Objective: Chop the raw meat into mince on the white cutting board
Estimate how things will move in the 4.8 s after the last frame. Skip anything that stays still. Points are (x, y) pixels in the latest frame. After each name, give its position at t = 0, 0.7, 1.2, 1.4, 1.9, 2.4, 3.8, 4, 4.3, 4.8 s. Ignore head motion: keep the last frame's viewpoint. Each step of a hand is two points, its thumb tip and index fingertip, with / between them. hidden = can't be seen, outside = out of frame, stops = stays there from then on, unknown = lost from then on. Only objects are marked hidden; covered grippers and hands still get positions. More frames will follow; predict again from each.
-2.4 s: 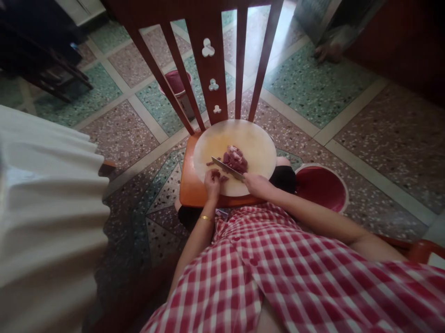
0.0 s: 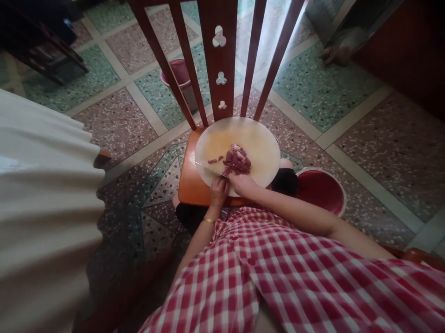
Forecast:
steel cleaver: (211, 171) (226, 174) (231, 175) (227, 174) (212, 171) (227, 174) (259, 154) (252, 165) (243, 177) (250, 159)
raw red meat pieces: (236, 161) (237, 161) (238, 161) (238, 162) (237, 160) (237, 161) (239, 165) (233, 159) (223, 160) (217, 152)
left hand: (228, 182)/(229, 180) (228, 182)/(228, 179) (228, 182)/(229, 180) (226, 182)/(227, 179) (227, 182)/(228, 181) (227, 183)/(228, 180) (243, 161)/(246, 156) unknown
right hand: (236, 182)/(232, 180) (248, 189)/(244, 183) (248, 187)/(246, 184) (248, 188)/(246, 186) (236, 183)/(232, 180) (246, 188)/(244, 185) (271, 173)/(267, 174) (268, 179)/(266, 181) (265, 183)/(265, 185) (266, 173)/(266, 175)

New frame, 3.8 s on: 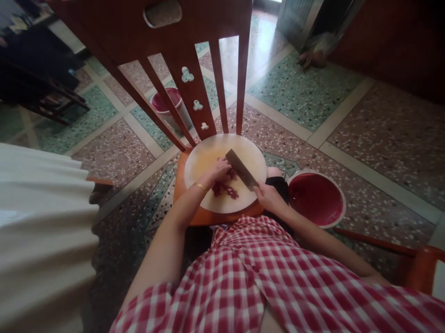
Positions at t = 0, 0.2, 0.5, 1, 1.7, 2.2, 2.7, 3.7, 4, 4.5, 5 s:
steel cleaver: (241, 169) (237, 181) (230, 193) (235, 175) (232, 190) (226, 188) (214, 190) (207, 189) (217, 190) (219, 189) (202, 186)
raw red meat pieces: (225, 182) (218, 178) (211, 178) (205, 170) stops
right hand: (255, 187)/(253, 188) (253, 194)/(253, 195) (252, 197)/(253, 199) (251, 187)/(252, 189) (249, 197)/(251, 199) (245, 199)/(245, 200) (235, 199)/(229, 193) (230, 198)/(225, 192) (242, 199)/(237, 195) (236, 198)/(233, 194) (226, 197)/(221, 190)

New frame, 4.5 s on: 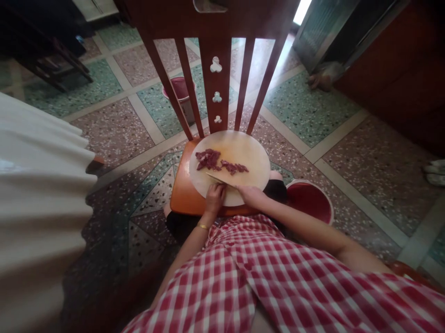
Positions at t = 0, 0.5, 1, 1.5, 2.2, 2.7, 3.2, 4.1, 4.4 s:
steel cleaver: (222, 181) (207, 176) (222, 183) (226, 181) (224, 182) (205, 177) (218, 181) (208, 180) (217, 183)
right hand: (239, 192)/(235, 188) (229, 190)/(224, 183) (241, 195)/(238, 190) (242, 192)/(236, 186) (241, 193)/(236, 189) (226, 189)/(223, 185) (235, 194)/(233, 191) (230, 191)/(227, 189) (236, 195)/(235, 192)

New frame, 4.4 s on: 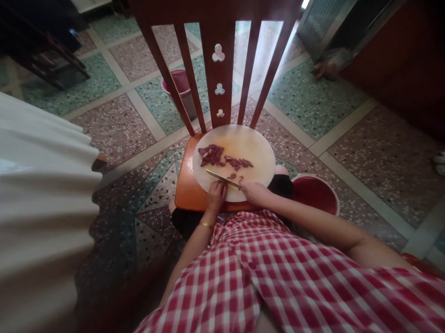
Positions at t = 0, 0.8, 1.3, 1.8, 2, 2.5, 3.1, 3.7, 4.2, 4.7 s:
steel cleaver: (222, 179) (223, 178) (227, 178) (211, 173) (230, 179) (212, 174) (227, 180) (231, 173) (234, 180) (242, 170)
left hand: (226, 186)/(227, 184) (226, 186)/(226, 185) (226, 186)/(226, 184) (225, 186)/(225, 185) (225, 186)/(225, 185) (224, 187)/(225, 185) (224, 187)/(225, 185) (227, 186)/(227, 183) (209, 171)/(212, 168) (216, 157)/(214, 155)
right hand: (243, 190)/(241, 187) (240, 189)/(239, 187) (244, 191)/(242, 188) (232, 186)/(228, 183) (244, 190)/(243, 187) (231, 186)/(229, 183) (242, 191)/(242, 191) (246, 185)/(245, 184) (250, 189)/(250, 190) (254, 182)/(254, 182)

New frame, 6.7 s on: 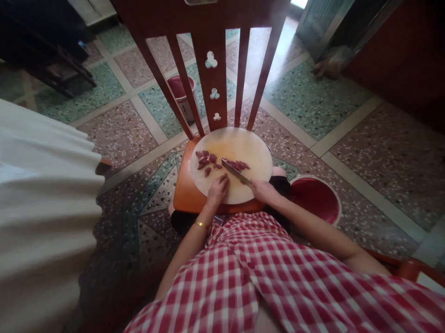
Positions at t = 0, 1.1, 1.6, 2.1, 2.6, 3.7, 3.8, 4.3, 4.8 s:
steel cleaver: (236, 173) (228, 174) (225, 177) (218, 174) (227, 175) (214, 174) (209, 172) (225, 178) (218, 177)
right hand: (249, 185)/(250, 185) (250, 188)/(245, 181) (245, 188)/(240, 184) (239, 186)/(234, 182) (249, 190)/(245, 186) (235, 185)/(229, 179) (230, 183)/(225, 176) (246, 192)/(245, 191) (238, 189)/(235, 186)

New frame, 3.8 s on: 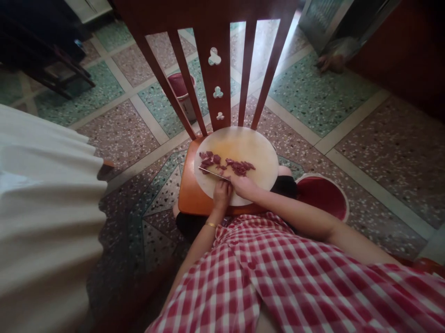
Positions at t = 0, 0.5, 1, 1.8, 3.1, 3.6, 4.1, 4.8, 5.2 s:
steel cleaver: (214, 174) (230, 179) (223, 179) (235, 177) (237, 181) (220, 178) (217, 179) (220, 179) (222, 180)
right hand: (236, 184)/(230, 178) (253, 193)/(251, 192) (244, 190)/(241, 187) (251, 189)/(249, 186) (256, 194)/(254, 193) (242, 190)/(237, 186) (242, 191)/(236, 185) (243, 191)/(239, 189) (244, 192)/(240, 188)

